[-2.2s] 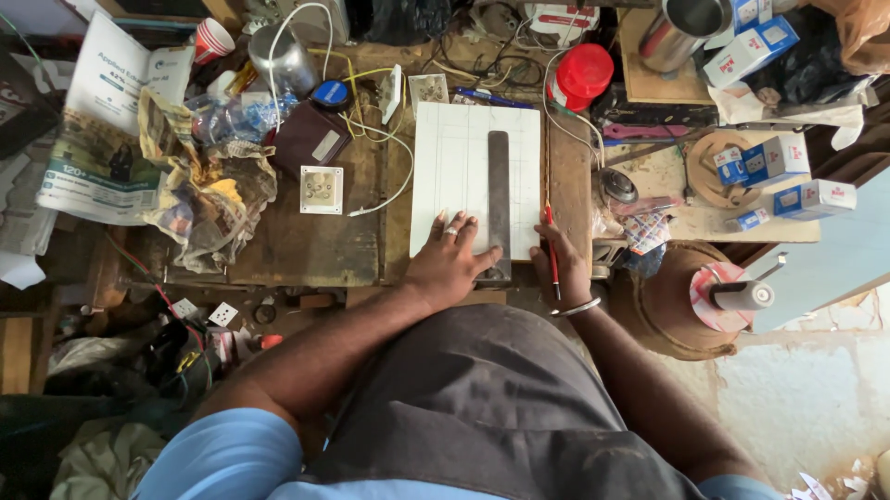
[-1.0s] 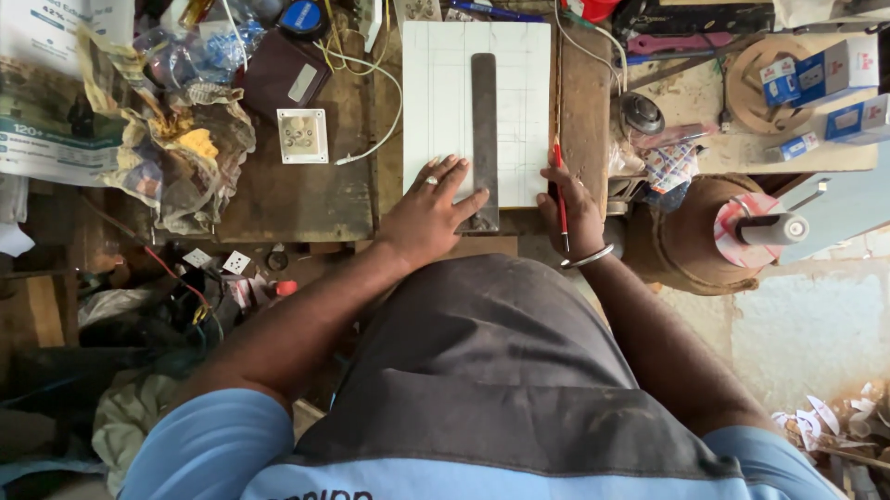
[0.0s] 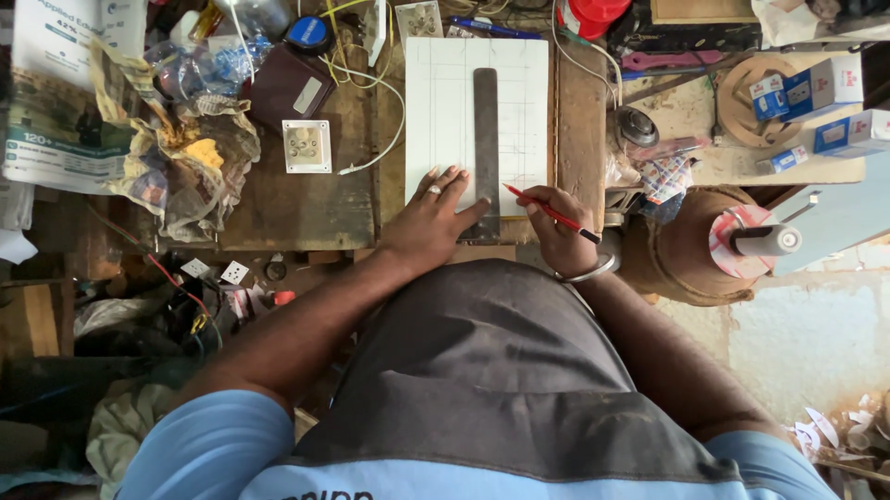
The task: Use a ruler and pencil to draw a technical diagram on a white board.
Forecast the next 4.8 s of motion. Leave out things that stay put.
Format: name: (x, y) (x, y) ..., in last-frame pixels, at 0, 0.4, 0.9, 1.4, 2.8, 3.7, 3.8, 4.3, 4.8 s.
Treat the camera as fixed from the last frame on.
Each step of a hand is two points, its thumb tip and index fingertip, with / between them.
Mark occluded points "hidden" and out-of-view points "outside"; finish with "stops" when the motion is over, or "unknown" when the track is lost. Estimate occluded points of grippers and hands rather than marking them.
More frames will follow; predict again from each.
red pencil: (551, 212) (545, 210) (544, 182) (533, 169) (551, 198) (547, 199) (547, 194) (546, 165) (557, 209)
left hand: (454, 226)/(483, 200) (458, 227)/(486, 202) (459, 227)/(482, 201) (461, 234)/(482, 201) (470, 232)/(499, 203) (472, 239)/(498, 204) (468, 223)/(499, 202) (471, 246)/(496, 201) (463, 226)/(498, 199)
right hand: (531, 203)/(528, 193) (523, 201)/(518, 193) (524, 175)/(521, 160) (518, 162)/(515, 149) (535, 193)/(535, 177) (533, 194)/(533, 176) (533, 188)/(531, 171) (526, 165)/(525, 149) (536, 200)/(532, 192)

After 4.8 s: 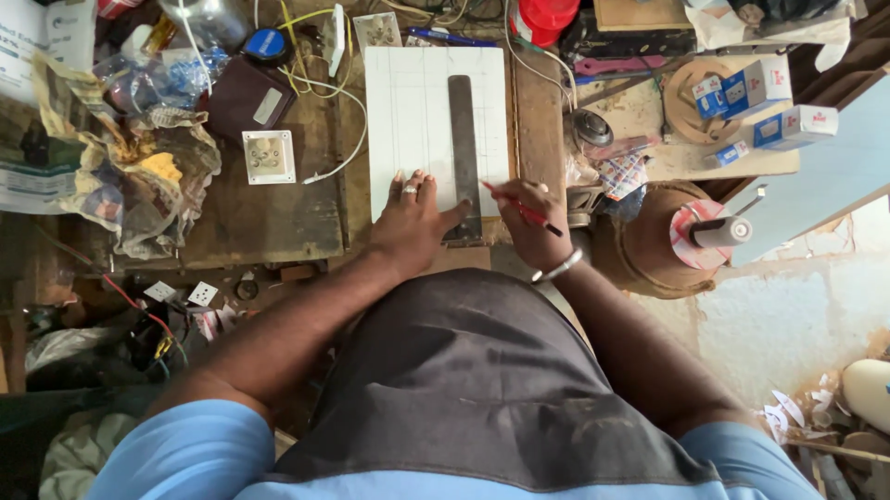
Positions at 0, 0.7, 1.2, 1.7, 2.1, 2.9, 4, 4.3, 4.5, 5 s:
red pencil: (523, 208) (562, 225) (544, 201) (539, 197) (546, 196) (532, 224) (571, 191) (565, 204) stops
white board with yellow edges: (437, 132) (437, 132) (437, 132) (437, 132) (442, 140) (424, 142) (445, 168) stops
metal try square ruler: (463, 158) (373, 138) (322, 159) (312, 161) (346, 176) stops
left hand: (433, 230)/(466, 202) (369, 220)/(371, 182) (332, 251)/(327, 210) (328, 232)/(319, 202) (327, 231)/(310, 203) (403, 238)/(382, 190) (430, 245)/(416, 207) stops
right hand: (503, 200)/(499, 193) (548, 218)/(542, 201) (526, 198)/(525, 179) (520, 200)/(529, 172) (529, 201)/(535, 171) (513, 224)/(523, 198) (544, 184)/(540, 178) (536, 196)/(532, 190) stops

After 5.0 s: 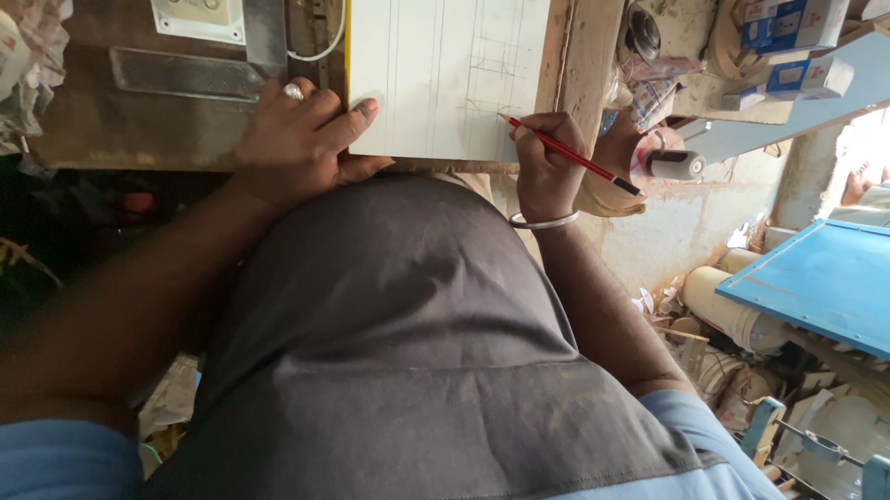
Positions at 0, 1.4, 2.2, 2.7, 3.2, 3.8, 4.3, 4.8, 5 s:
red pencil: (569, 153) (567, 159) (571, 153) (561, 166) (555, 151) (562, 110) (533, 132) (531, 149) (529, 148)
left hand: (384, 166)/(368, 103) (382, 167)/(365, 101) (379, 168)/(365, 104) (374, 173)/(358, 108) (360, 158)/(356, 113) (358, 160)/(353, 116) (361, 168)/(353, 117) (366, 180)/(357, 124) (366, 182)/(357, 123)
right hand: (529, 131)/(525, 125) (530, 128)/(529, 122) (530, 131)/(527, 125) (516, 148)/(513, 140) (504, 143)/(505, 132) (509, 111)/(509, 102) (500, 121)/(500, 113) (492, 124)/(496, 118) (489, 124)/(492, 118)

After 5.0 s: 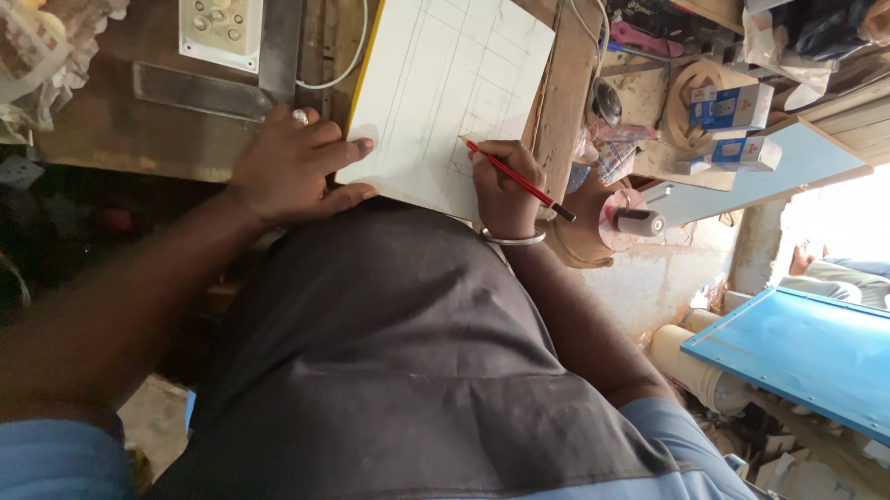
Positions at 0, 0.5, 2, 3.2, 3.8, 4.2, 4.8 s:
red pencil: (516, 178) (517, 179) (566, 157) (566, 153) (574, 144) (571, 121) (567, 63)
right hand: (482, 155)/(484, 149) (483, 154)/(485, 150) (522, 146)/(517, 140) (516, 154)/(511, 148) (523, 149)/(519, 141) (530, 107)/(533, 101) (545, 42)/(552, 30)

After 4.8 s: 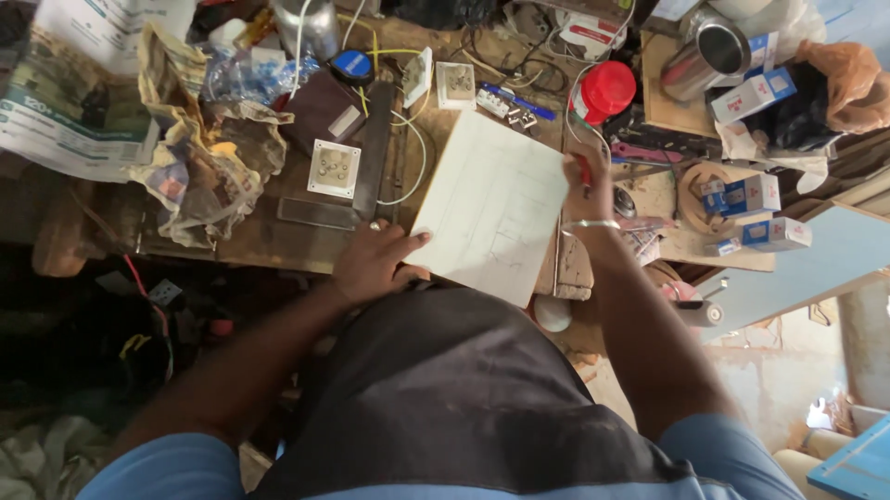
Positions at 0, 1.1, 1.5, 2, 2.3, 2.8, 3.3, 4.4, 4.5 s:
red pencil: (584, 172) (608, 265) (574, 247) (565, 248) stops
left hand: (427, 277)/(426, 235) (430, 258)/(423, 226) (433, 272)/(430, 225) stops
right hand: (564, 160)/(568, 152) (589, 240)/(585, 222) (545, 235)/(541, 231) (536, 236)/(537, 234) stops

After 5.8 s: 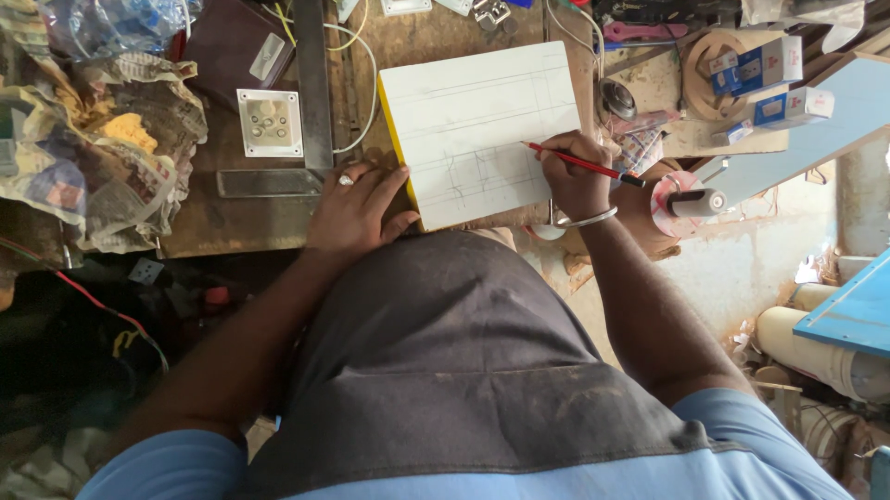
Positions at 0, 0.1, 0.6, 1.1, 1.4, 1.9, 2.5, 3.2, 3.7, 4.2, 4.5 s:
red pencil: (583, 162) (582, 162) (586, 163) (585, 160) (588, 158) (600, 194) (597, 197) (595, 197) (595, 197) (572, 203) (566, 201)
right hand: (547, 151)/(548, 149) (548, 149)/(548, 148) (555, 151)/(551, 150) (551, 148)/(548, 147) (555, 148)/(551, 146) (558, 183)/(561, 177) (554, 185)/(556, 181) (555, 184)/(557, 181) (557, 185)/(556, 180) (530, 194)/(530, 189) (528, 190)/(529, 185)

